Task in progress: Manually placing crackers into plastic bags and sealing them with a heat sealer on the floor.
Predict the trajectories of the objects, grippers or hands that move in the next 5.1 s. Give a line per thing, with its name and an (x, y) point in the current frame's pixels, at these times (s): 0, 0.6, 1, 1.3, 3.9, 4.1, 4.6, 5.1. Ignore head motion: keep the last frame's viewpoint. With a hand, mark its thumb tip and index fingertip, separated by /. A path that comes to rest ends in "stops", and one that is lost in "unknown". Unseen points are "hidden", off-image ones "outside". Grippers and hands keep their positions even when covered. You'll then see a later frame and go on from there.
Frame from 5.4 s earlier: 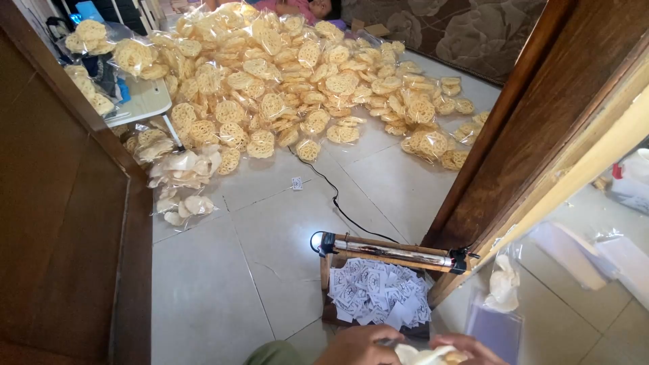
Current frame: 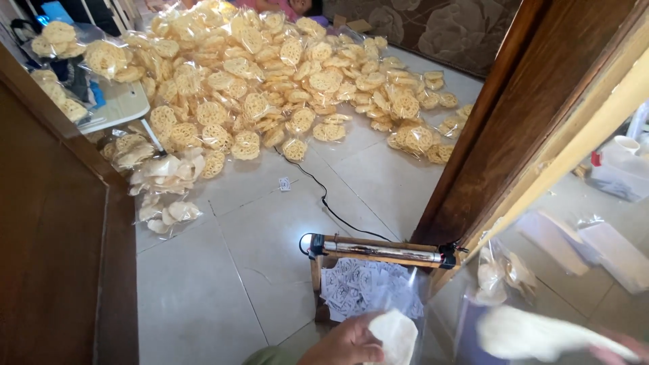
clear plastic cracker bag: (398, 324) (407, 339) (412, 347) (412, 345) (383, 332) (395, 342) (396, 342) (392, 329)
long white cracker: hidden (441, 300) (421, 316) (424, 306) hidden hidden hidden hidden
small white cracker: hidden hidden hidden hidden hidden (437, 290) (408, 329) hidden
left hand: (379, 356)/(385, 317) outside/(397, 328) (381, 363)/(404, 350) (379, 362)/(396, 342) (358, 327)/(377, 322) (369, 347)/(399, 331) (376, 340)/(396, 323) (371, 341)/(380, 297)

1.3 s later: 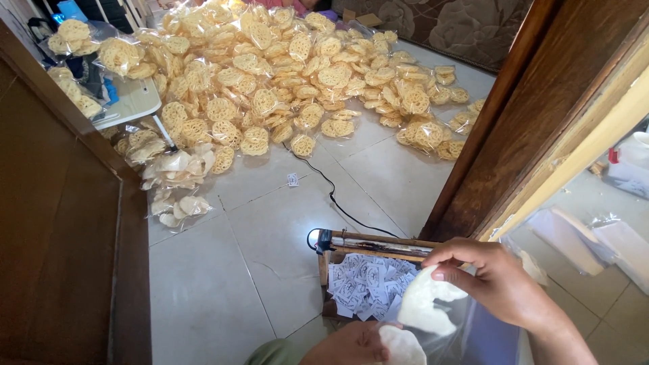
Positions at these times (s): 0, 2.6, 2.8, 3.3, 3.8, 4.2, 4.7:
clear plastic cracker bag: (418, 341) (389, 327) (401, 336) (401, 337) (398, 325) (398, 338) (394, 337)
small white cracker: hidden hidden (444, 286) (414, 325) hidden hidden hidden
left hand: (384, 357)/(402, 337) (364, 322)/(384, 318) (374, 341)/(405, 326) (382, 335)/(403, 318) (377, 335)/(386, 292) (377, 331)/(382, 318) (366, 321)/(372, 311)

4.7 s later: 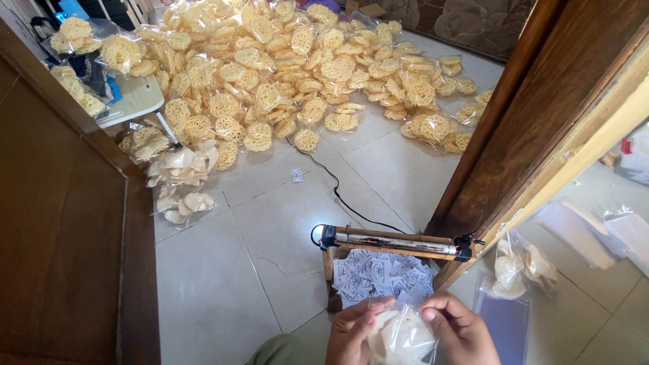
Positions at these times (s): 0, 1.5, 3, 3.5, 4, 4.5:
clear plastic cracker bag: (401, 335) (403, 334) (399, 277) (397, 277) (399, 293) (166, 195)
left hand: (372, 319)/(379, 309) (378, 327)/(375, 327) (371, 251)/(370, 255) (370, 250)/(369, 254) (379, 298)/(374, 299) (144, 295)/(154, 280)
right hand: (428, 316)/(422, 315) (437, 326)/(433, 324) (436, 259)/(431, 260) (436, 259)/(431, 259) (426, 305)/(426, 300) outside/(534, 358)

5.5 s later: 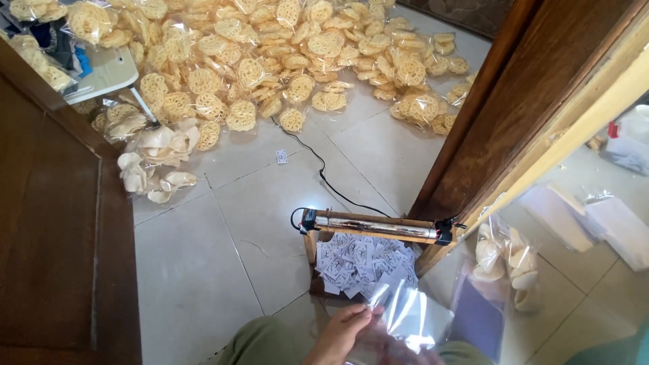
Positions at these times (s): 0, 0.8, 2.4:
clear plastic cracker bag: (408, 319) (406, 321) (276, 275)
stack of empty plastic bags: (477, 316) (477, 316) (357, 346)
left hand: (367, 317)/(379, 312) (371, 334)/(368, 322) (274, 297)/(282, 289)

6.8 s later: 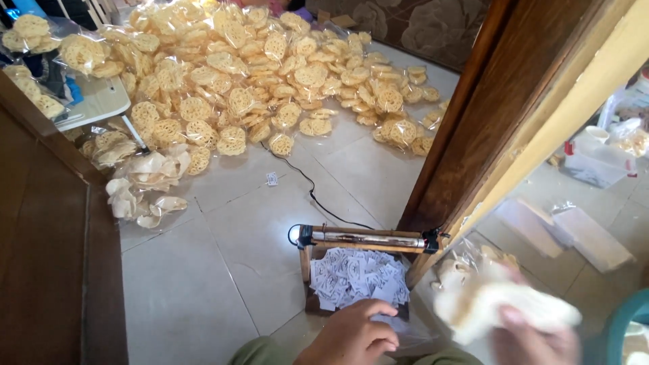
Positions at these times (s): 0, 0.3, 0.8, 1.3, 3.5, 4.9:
clear plastic cracker bag: (408, 330) (383, 341) (405, 345) (384, 352) (394, 332) (409, 345)
curled white crackers: hidden (420, 309) (434, 324) (427, 300) hidden hidden
broad white cracker: hidden hidden hidden hidden (570, 346) (419, 326)
left hand: (391, 349)/(389, 353) (391, 353)/(392, 347) (401, 347)/(391, 346) (381, 350)/(380, 354) outside/(376, 320) outside/(395, 340)

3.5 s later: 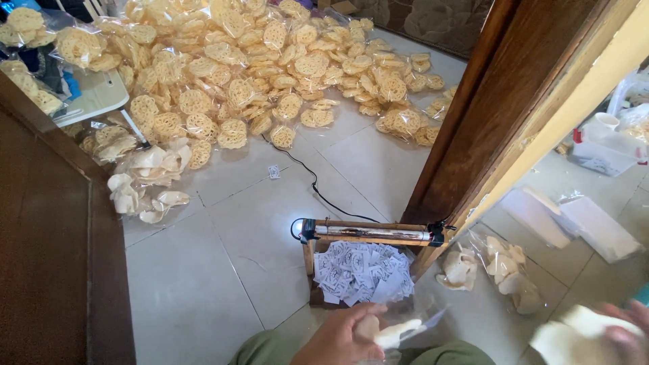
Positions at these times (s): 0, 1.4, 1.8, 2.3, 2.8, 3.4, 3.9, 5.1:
clear plastic cracker bag: (404, 326) (419, 340) (412, 344) (400, 338) (398, 341) (397, 334) (395, 338) (391, 309)
broad white cracker: (583, 340) (429, 320) (412, 326) hidden hidden hidden hidden hidden
left hand: (382, 359)/(385, 314) outside/(405, 334) outside/(403, 317) (400, 358)/(387, 293) (379, 315)/(386, 313) (364, 303)/(377, 305) (381, 313)/(386, 309) (371, 333)/(369, 296)
right hand: (614, 331)/(634, 299) (449, 306)/(440, 302) (418, 316)/(405, 299) (428, 311)/(422, 294) (421, 315)/(416, 312) (428, 303)/(428, 308) (410, 322)/(417, 305) (439, 299)/(428, 285)

